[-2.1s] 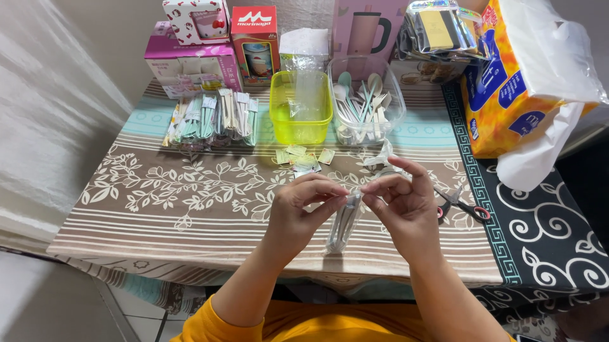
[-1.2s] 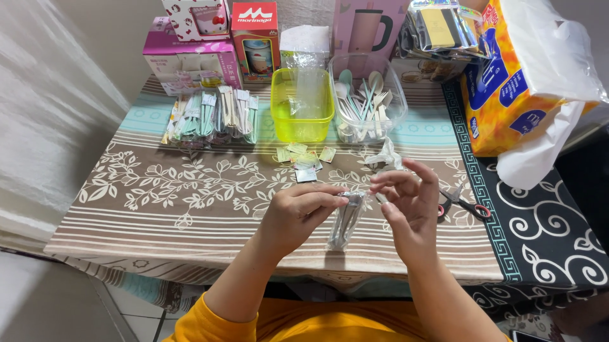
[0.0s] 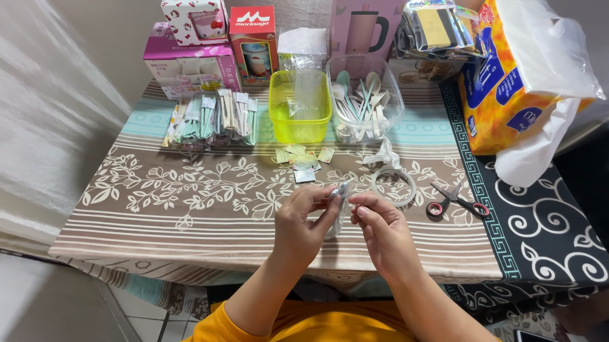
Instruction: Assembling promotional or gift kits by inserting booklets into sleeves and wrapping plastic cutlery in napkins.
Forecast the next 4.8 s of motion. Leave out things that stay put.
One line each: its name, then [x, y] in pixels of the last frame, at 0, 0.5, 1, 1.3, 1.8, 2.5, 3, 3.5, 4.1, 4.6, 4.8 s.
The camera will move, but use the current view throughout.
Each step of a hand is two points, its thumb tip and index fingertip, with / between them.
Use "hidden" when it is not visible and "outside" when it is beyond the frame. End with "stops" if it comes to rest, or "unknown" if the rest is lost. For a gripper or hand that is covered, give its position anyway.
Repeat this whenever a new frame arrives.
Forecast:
blue cutlery set in clear wrapper: [338, 207] [340, 206] [348, 218] [348, 217] [354, 211] [350, 214] [353, 210] [342, 205] [342, 206] [342, 199] [342, 198]
left hand: [338, 200]/[333, 190] [341, 205]/[336, 197] [355, 216]/[352, 212] [356, 216]/[353, 213] [353, 216]/[353, 210] [341, 208]/[325, 175] [331, 229]/[328, 218] [296, 199]/[302, 191] [296, 199]/[298, 197] [300, 203]/[297, 187] [300, 204]/[296, 186]
right hand: [359, 209]/[352, 201] [361, 208]/[351, 201] [360, 206]/[360, 207] [359, 207]/[361, 207] [357, 208]/[359, 197] [341, 223]/[347, 202] [389, 199]/[391, 180] [387, 205]/[384, 199] [392, 200]/[387, 196] [386, 208]/[390, 189] [388, 209]/[394, 187]

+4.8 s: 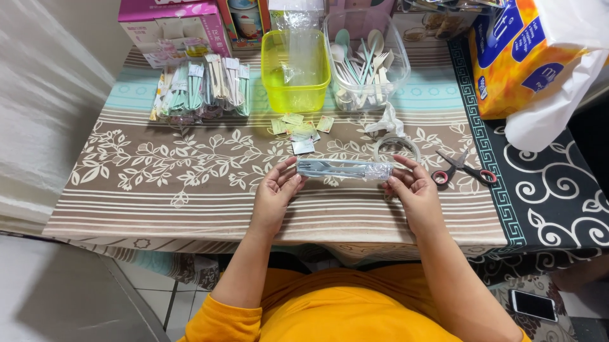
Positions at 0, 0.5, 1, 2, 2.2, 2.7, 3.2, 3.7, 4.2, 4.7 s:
blue cutlery set in clear wrapper: [344, 170] [344, 170] [344, 170] [346, 175] [348, 175] [347, 174] [347, 175] [346, 173] [328, 183] [392, 174]
left hand: [299, 177]/[295, 159] [298, 176]/[295, 158] [296, 176]/[291, 158] [299, 177]/[296, 164] [300, 179]/[294, 161] [300, 179]/[296, 164] [295, 176]/[299, 167] [298, 178]/[289, 160] [281, 168]/[280, 162] [375, 203]/[374, 183]
right hand: [392, 180]/[398, 156] [392, 181]/[401, 156] [392, 181]/[396, 157] [395, 176]/[394, 166] [397, 175]/[402, 162] [397, 175]/[401, 159] [397, 179]/[399, 176] [396, 176]/[402, 163] [364, 215]/[359, 188] [355, 212]/[359, 204]

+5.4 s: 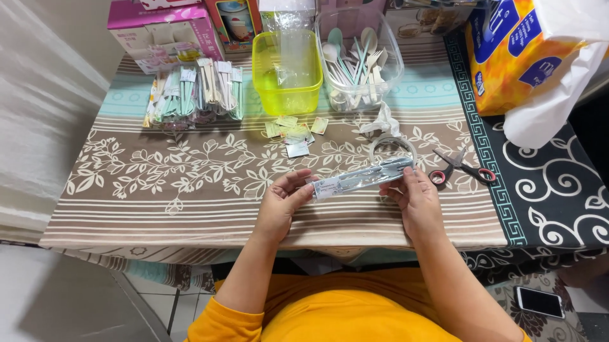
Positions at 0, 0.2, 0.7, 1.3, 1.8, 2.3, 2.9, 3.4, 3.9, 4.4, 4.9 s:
blue cutlery set in clear wrapper: [363, 178] [355, 177] [345, 181] [338, 180] [322, 184] [353, 209] [359, 187] [292, 135] [181, 79] [188, 87] [188, 87]
left hand: [312, 188]/[309, 170] [303, 182]/[297, 165] [293, 176]/[288, 168] [300, 182]/[292, 161] [343, 200]/[337, 176] [352, 223]/[358, 223] [327, 208]/[331, 180] [254, 170]/[252, 151] [184, 102]/[165, 94] [220, 95]/[212, 81] [306, 68]/[286, 73]
right hand: [407, 171]/[398, 171] [398, 173]/[394, 164] [387, 180]/[386, 167] [389, 178]/[384, 172] [354, 218]/[352, 202] [371, 193]/[371, 172] [390, 185]/[401, 162] [389, 182]/[397, 161] [388, 182]/[392, 163] [367, 196]/[362, 181] [350, 209]/[348, 194]

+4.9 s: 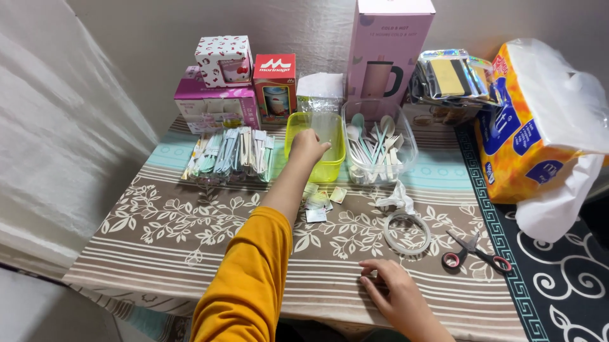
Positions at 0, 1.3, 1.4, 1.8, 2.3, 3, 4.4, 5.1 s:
mint green spoon: [360, 130] [360, 130] [360, 130] [360, 130] [360, 130] [360, 130] [368, 110] [360, 240]
pair of mint green chopsticks: [378, 147] [378, 147] [378, 147] [378, 147] [379, 140] [377, 109] [378, 90] [372, 225]
left hand: [330, 144]/[313, 148] [270, 245]/[265, 225] [272, 244]/[259, 221] [296, 267]/[292, 247] [292, 262]/[286, 243] [294, 267]/[287, 253] [294, 263]/[288, 247] [294, 260]/[291, 243]
right hand: [363, 282]/[361, 266] [363, 279]/[360, 265] [363, 281]/[359, 268] [413, 193]/[411, 183] [388, 137]/[384, 146] [374, 110]/[377, 112] [376, 105]/[374, 102] [364, 220]/[374, 212]

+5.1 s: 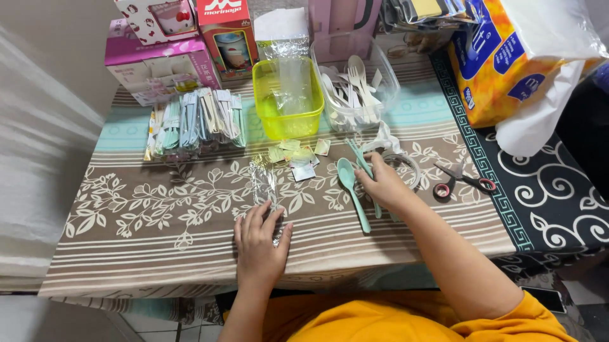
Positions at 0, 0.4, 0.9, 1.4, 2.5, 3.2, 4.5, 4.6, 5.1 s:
mint green spoon: [353, 192] [351, 194] [352, 194] [337, 180] [363, 199] [387, 198] [340, 204] [336, 208] [371, 225]
mint green fork: [363, 169] [368, 188] stops
pair of mint green chopsticks: [368, 175] [398, 204] stops
crumpled white tissue: [383, 141] [383, 141] [379, 144] [402, 138] [395, 182] [398, 188] [362, 234] [360, 234] [383, 205]
left hand: [290, 226]/[282, 210] [290, 231]/[283, 213] [339, 187]/[330, 183] [331, 162]/[328, 162] [356, 214]/[360, 193] [368, 221]/[374, 234] [347, 210]/[355, 208] [342, 209]/[349, 220] [370, 237]/[356, 256]
right hand: [355, 170]/[362, 160] [390, 174]/[386, 154] [394, 149]/[388, 145] [413, 146]/[413, 133] [393, 187]/[393, 185] [394, 187]/[386, 196] [360, 228]/[361, 246] [359, 231]/[362, 251] [379, 206]/[377, 212]

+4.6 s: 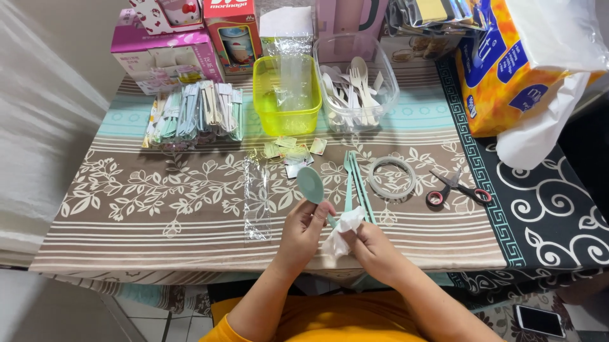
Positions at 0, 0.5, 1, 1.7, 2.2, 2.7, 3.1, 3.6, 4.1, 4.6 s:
empty clear plastic sleeve: [257, 197] [257, 197] [257, 197] [257, 197] [257, 197] [257, 197] [257, 197] [252, 200] [338, 222] [309, 226]
mint green spoon: [322, 203] [355, 223] [356, 221] [388, 205] [374, 190] [279, 208] [320, 217] [376, 187] [392, 187] [399, 181]
crumpled white tissue: [344, 232] [370, 205] [372, 207] [380, 181] [351, 199] [382, 184] [406, 155] stops
left hand: [326, 204]/[334, 217] [352, 234]/[337, 253] [356, 234]/[343, 252] [360, 240]/[351, 261] [348, 225]/[344, 234] [267, 199]/[279, 200] [317, 212]/[320, 205] [259, 196]/[250, 193] [335, 235]/[331, 203] [313, 217]/[312, 212]
right hand: [343, 228]/[346, 249] [365, 205]/[364, 212] [368, 203]/[362, 206] [394, 200]/[390, 187] [370, 210]/[362, 216] [400, 183]/[387, 200] [345, 232]/[330, 216] [376, 214]/[368, 210] [362, 202]/[362, 212] [407, 211]/[412, 201]

